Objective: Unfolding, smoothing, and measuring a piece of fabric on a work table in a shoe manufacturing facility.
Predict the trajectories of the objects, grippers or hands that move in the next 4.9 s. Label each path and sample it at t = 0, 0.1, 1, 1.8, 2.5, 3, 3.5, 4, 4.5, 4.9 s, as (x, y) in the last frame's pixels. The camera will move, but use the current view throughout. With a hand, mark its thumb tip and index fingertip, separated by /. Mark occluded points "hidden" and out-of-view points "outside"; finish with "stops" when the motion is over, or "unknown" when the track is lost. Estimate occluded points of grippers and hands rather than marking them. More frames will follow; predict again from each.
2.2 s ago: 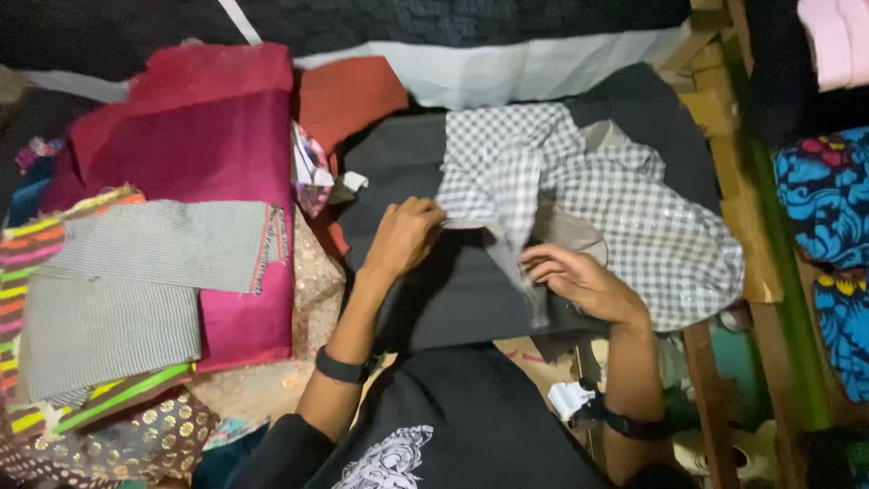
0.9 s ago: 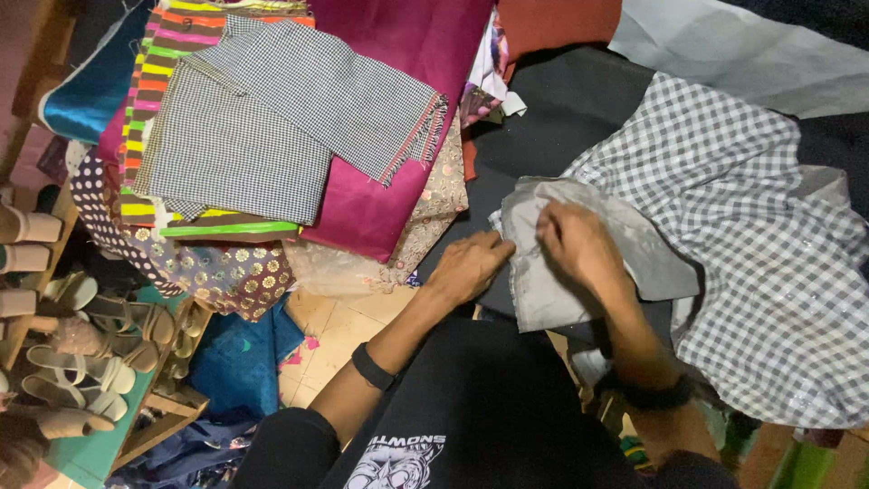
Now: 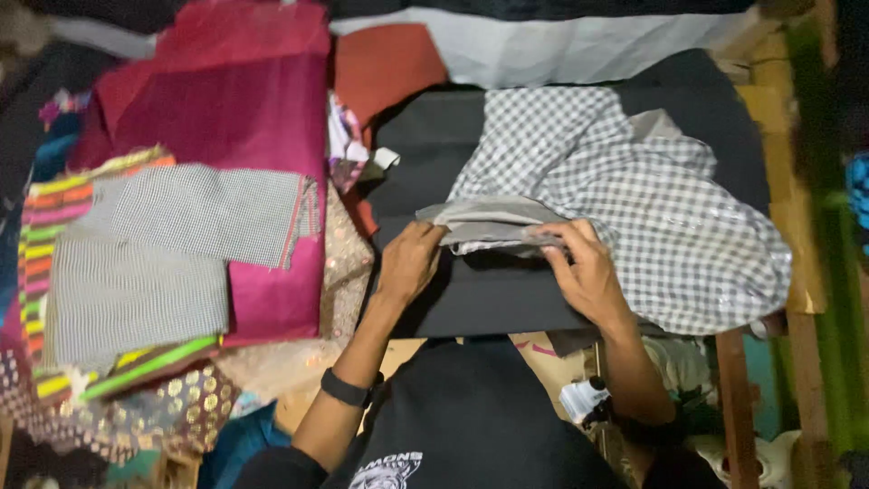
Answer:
grey-and-white checked fabric with grey lining: (604, 204) (622, 210) (611, 231) (626, 190) (600, 169) (565, 175) (573, 162) (552, 181) (547, 167) (546, 165)
left hand: (438, 250)/(445, 233) (445, 235)/(454, 217) (629, 325)/(639, 316) (689, 239)/(677, 231) (565, 196)/(549, 180) (464, 289)/(479, 271) (451, 304)/(467, 287) (452, 306)/(465, 289) (442, 306)/(456, 284) (441, 300)/(451, 279)
right hand: (543, 250)/(535, 235) (569, 242)/(562, 228) (662, 349)/(686, 329) (751, 275)/(767, 258) (648, 213)/(651, 205) (661, 184)/(676, 134) (534, 185)/(518, 177) (537, 142)/(520, 117) (422, 196)/(424, 196) (479, 313)/(463, 285)

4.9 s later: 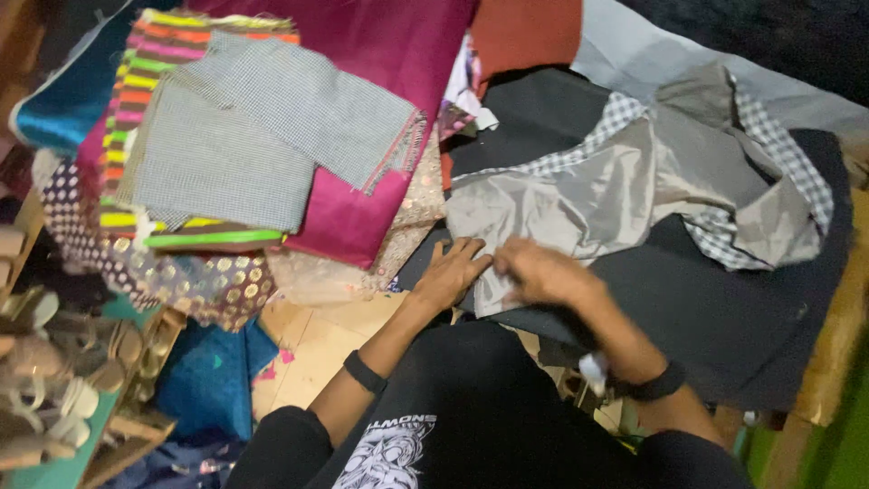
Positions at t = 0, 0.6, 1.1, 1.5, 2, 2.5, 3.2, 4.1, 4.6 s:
grey-and-white checked fabric with grey lining: (641, 190) (701, 203) (758, 235) (710, 210) (790, 143) outside outside (633, 227) (620, 236)
left hand: (470, 274)/(489, 259) (524, 260)/(546, 226) (647, 218)/(672, 207) (632, 219)/(645, 201) (678, 133)/(705, 101) (752, 63)/(800, 37) outside (529, 243)/(546, 247) (518, 274)/(528, 272)
right hand: (507, 303)/(503, 270) (645, 292)/(635, 270) (784, 305)/(794, 316) (749, 269)/(749, 268) (857, 144)/(868, 137) outside outside (671, 322)/(664, 309) (652, 364)/(645, 346)

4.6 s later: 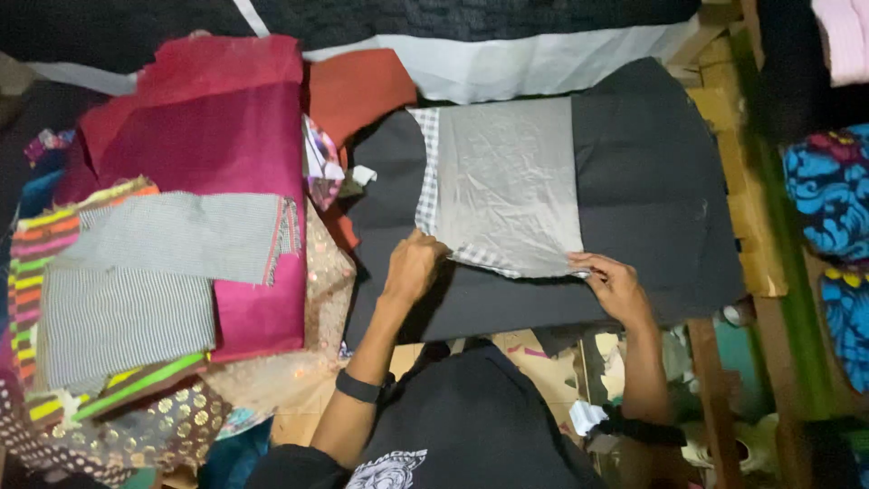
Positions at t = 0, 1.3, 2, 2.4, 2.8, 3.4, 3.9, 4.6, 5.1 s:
grey-and-white checked fabric with grey lining: (500, 187) (510, 216) (503, 188) (502, 196) (502, 211) (506, 208) (503, 216) (506, 244) (503, 221)
left hand: (436, 259)/(444, 254) (451, 286)/(439, 274) (451, 244)/(434, 244) (439, 256)/(412, 236) (466, 322)/(459, 287) (450, 310)/(456, 287) (422, 305)/(432, 292) (430, 372)/(431, 363) (429, 289)/(421, 296)
right hand: (589, 279)/(575, 267) (581, 284)/(586, 288) (569, 250)/(583, 244) (561, 269)/(579, 250) (537, 322)/(541, 296) (578, 305)/(573, 292) (572, 314)/(561, 297) (581, 363)/(574, 355) (579, 291)/(578, 291)

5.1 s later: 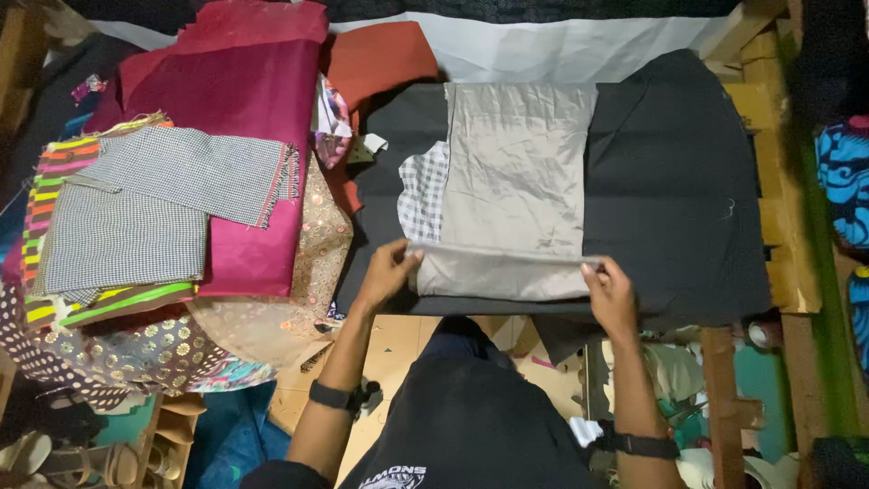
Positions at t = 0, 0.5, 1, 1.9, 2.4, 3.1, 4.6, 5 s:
left hand: (425, 257)/(418, 264) (421, 226)/(417, 228) (433, 250)/(418, 231) (470, 298)/(464, 247) (437, 291)/(442, 263) (422, 281)/(435, 265) (434, 236)/(415, 226) (494, 282)/(488, 237)
right hand: (583, 271)/(583, 273) (573, 235)/(584, 231) (575, 261)/(589, 245) (540, 301)/(568, 251) (581, 284)/(578, 269) (597, 289)/(580, 270) (567, 252)/(601, 236) (495, 287)/(499, 247)

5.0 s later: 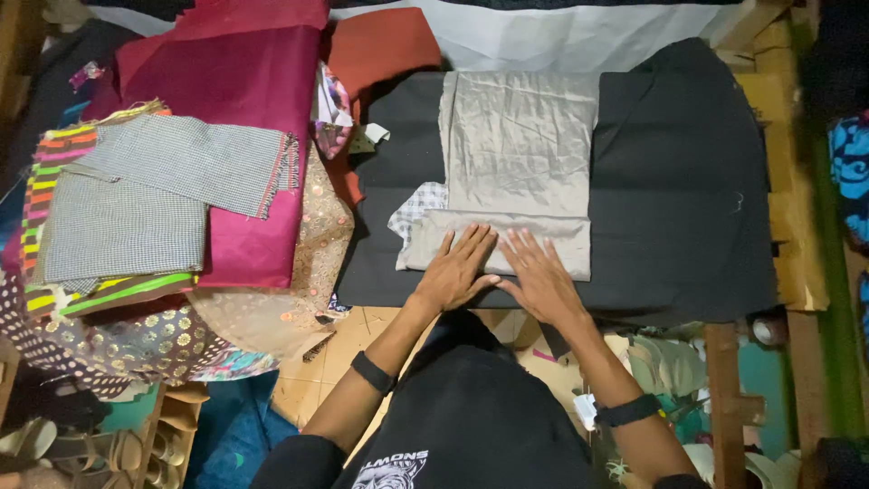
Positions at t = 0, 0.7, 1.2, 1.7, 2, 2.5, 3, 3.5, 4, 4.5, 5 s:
grey-and-white checked fabric with grey lining: (511, 179) (513, 178) (515, 158) (523, 158) (529, 155) (518, 177) (521, 196) (514, 180) (518, 173) (514, 172) (511, 179)
left hand: (496, 277)/(490, 231) (430, 282)/(442, 244) (431, 216)/(429, 206) (437, 215)/(435, 209) (434, 235)/(438, 202) (412, 264)/(433, 255) (411, 300)/(429, 288) (427, 243)/(422, 231) (426, 221)/(407, 211) (475, 246)/(468, 205) (476, 274)/(473, 223)
right hand: (496, 282)/(501, 241) (568, 278)/(572, 246) (580, 238)/(590, 220) (587, 237)/(588, 221) (610, 240)/(593, 212) (603, 270)/(575, 245) (612, 322)/(583, 291) (589, 269)/(601, 273) (585, 233)/(609, 218) (533, 245)/(544, 213) (513, 281)/(545, 224)

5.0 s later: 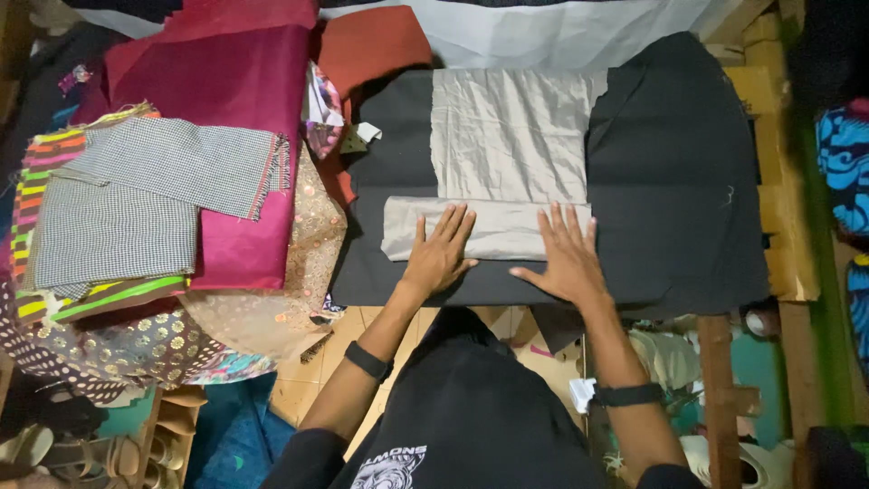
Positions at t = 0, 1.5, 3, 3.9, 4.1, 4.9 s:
grey-and-white checked fabric with grey lining: (508, 168) (509, 188) (504, 169) (507, 189) (512, 192) (515, 183)
left hand: (477, 265)/(471, 214) (446, 282)/(443, 264) (455, 250)/(454, 224) (426, 298)/(431, 292) (437, 292)/(432, 277) (467, 255)/(461, 220)
right hand: (514, 270)/(544, 211) (584, 277)/(580, 256) (551, 260)/(553, 235) (589, 295)/(577, 281) (586, 284)/(589, 254) (526, 259)/(533, 226)

